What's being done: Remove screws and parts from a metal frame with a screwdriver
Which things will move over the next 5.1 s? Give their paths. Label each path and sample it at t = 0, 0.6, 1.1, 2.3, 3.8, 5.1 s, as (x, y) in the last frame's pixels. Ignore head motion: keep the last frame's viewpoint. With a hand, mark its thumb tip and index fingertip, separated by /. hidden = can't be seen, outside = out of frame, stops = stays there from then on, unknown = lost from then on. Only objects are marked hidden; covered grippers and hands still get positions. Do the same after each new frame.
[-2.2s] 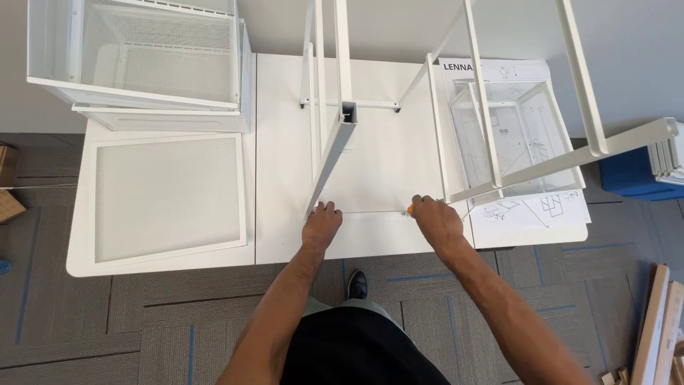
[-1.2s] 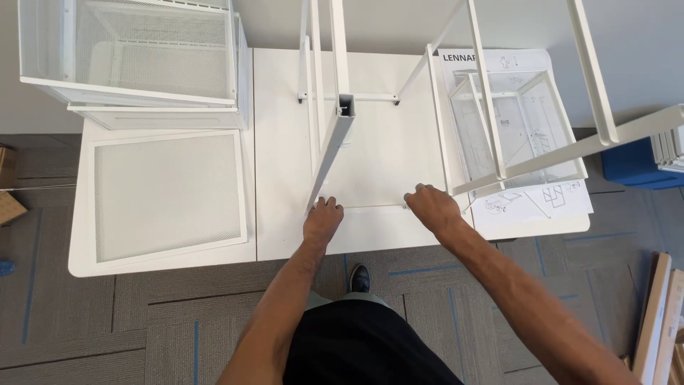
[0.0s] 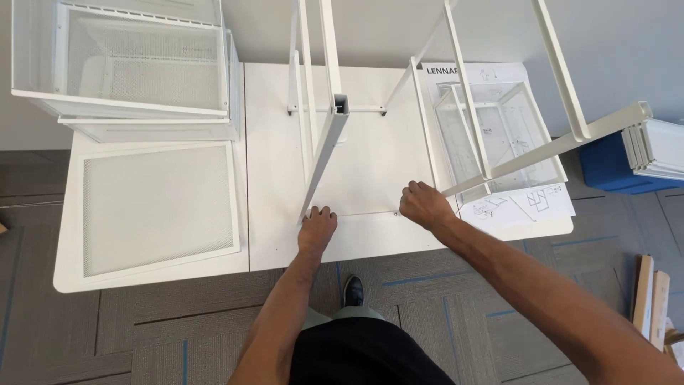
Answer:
right hand: (422, 203)/(420, 205) (420, 205)/(420, 206) (418, 208)/(418, 207) (406, 225)/(410, 226) (413, 211)/(415, 210) (398, 214)/(393, 212)

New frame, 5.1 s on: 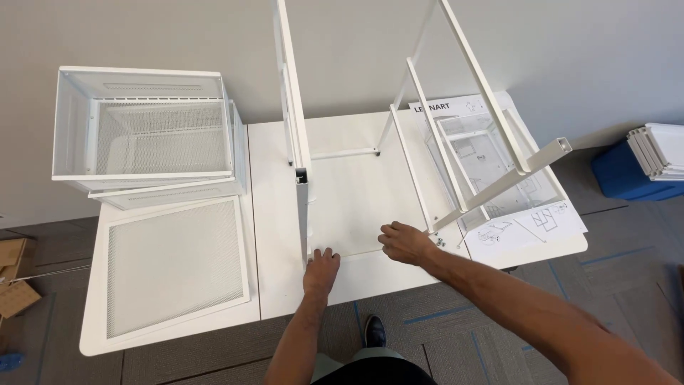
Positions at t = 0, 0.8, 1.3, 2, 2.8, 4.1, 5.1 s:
right hand: (401, 248)/(396, 247) (406, 241)/(400, 239) (408, 256)/(415, 256) (408, 250)/(408, 249) (395, 257)/(402, 247) (411, 249)/(397, 242) (412, 257)/(403, 247)

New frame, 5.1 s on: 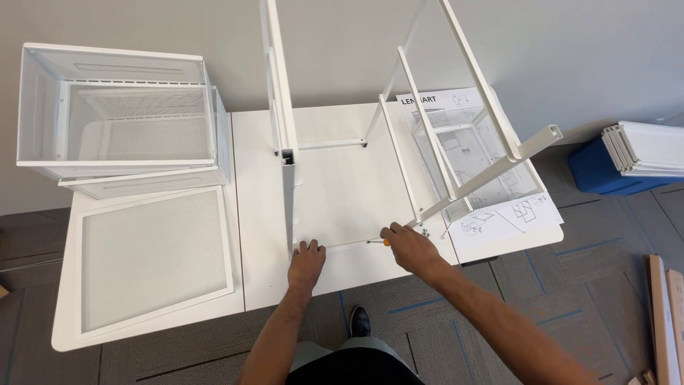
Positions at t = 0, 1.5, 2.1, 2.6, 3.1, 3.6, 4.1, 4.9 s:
orange-handled screwdriver: (385, 243) (445, 229) (415, 267) (323, 252) (308, 252) (302, 251) stops
small silver screw: (368, 243) (427, 230) hidden hidden hidden hidden hidden hidden
left hand: (310, 264)/(315, 257) (395, 267)/(391, 262) (316, 276)/(317, 291) (290, 261)/(285, 253) (290, 262)/(292, 254) (290, 259)/(292, 247) stops
right hand: (396, 249)/(388, 239) (449, 228)/(445, 231) (419, 266)/(410, 265) (332, 256)/(325, 248) (315, 252)/(313, 246) (308, 251)/(309, 248) stops

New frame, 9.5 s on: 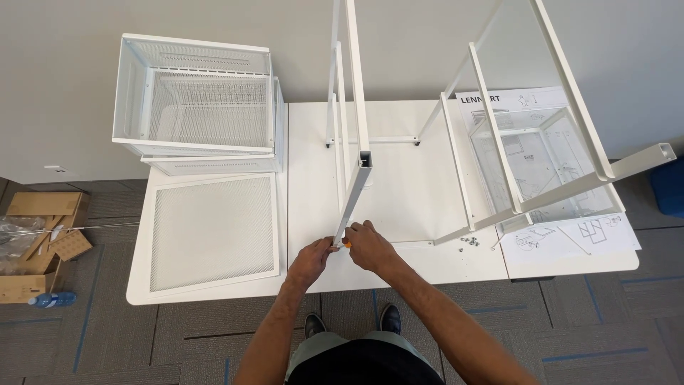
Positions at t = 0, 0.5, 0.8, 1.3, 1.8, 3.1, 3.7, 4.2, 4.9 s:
orange-handled screwdriver: (346, 244) (346, 243) (345, 242) (343, 243) (344, 243) hidden hidden hidden (432, 265)
right hand: (354, 247)/(350, 243) (352, 241)/(355, 236) (353, 244)/(349, 237) (347, 241)/(349, 239) (347, 242)/(348, 238) (349, 239)/(354, 240) (353, 245)/(352, 244) (360, 244)/(359, 245) (433, 265)/(430, 263)

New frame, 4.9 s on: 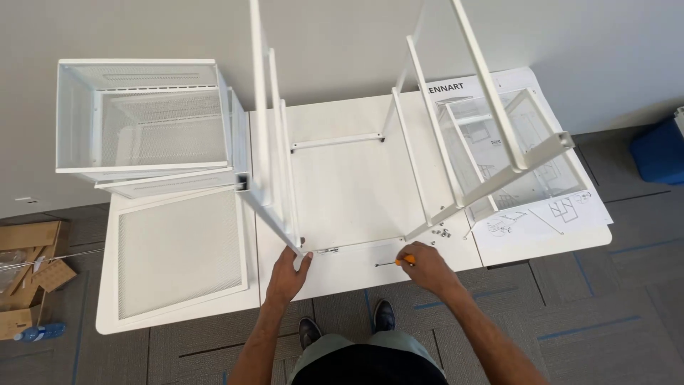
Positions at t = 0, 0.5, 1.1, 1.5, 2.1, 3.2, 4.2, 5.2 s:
orange-handled screwdriver: (401, 262) (460, 225) (465, 216) (456, 223) (448, 229) (416, 244) (411, 251) (415, 238)
white metal frame: (358, 171) (358, 171) (358, 171) (358, 171) (341, 177) (339, 173) (338, 177) (347, 170)
small silver screw: (376, 265) (436, 222) (446, 208) hidden hidden hidden hidden hidden
left hand: (311, 253)/(300, 241) (306, 247)/(297, 239) (305, 246)/(298, 239) (302, 245)/(295, 238) (283, 251)/(284, 247) (281, 231)/(287, 242) (282, 252)/(282, 249) (297, 248)/(295, 243)
right hand: (402, 262)/(399, 260) (459, 228)/(458, 223) (465, 213)/(465, 213) (469, 221)/(454, 228) (418, 233)/(419, 217) (394, 240)/(392, 237) (393, 256)/(395, 250) (397, 240)/(401, 238)

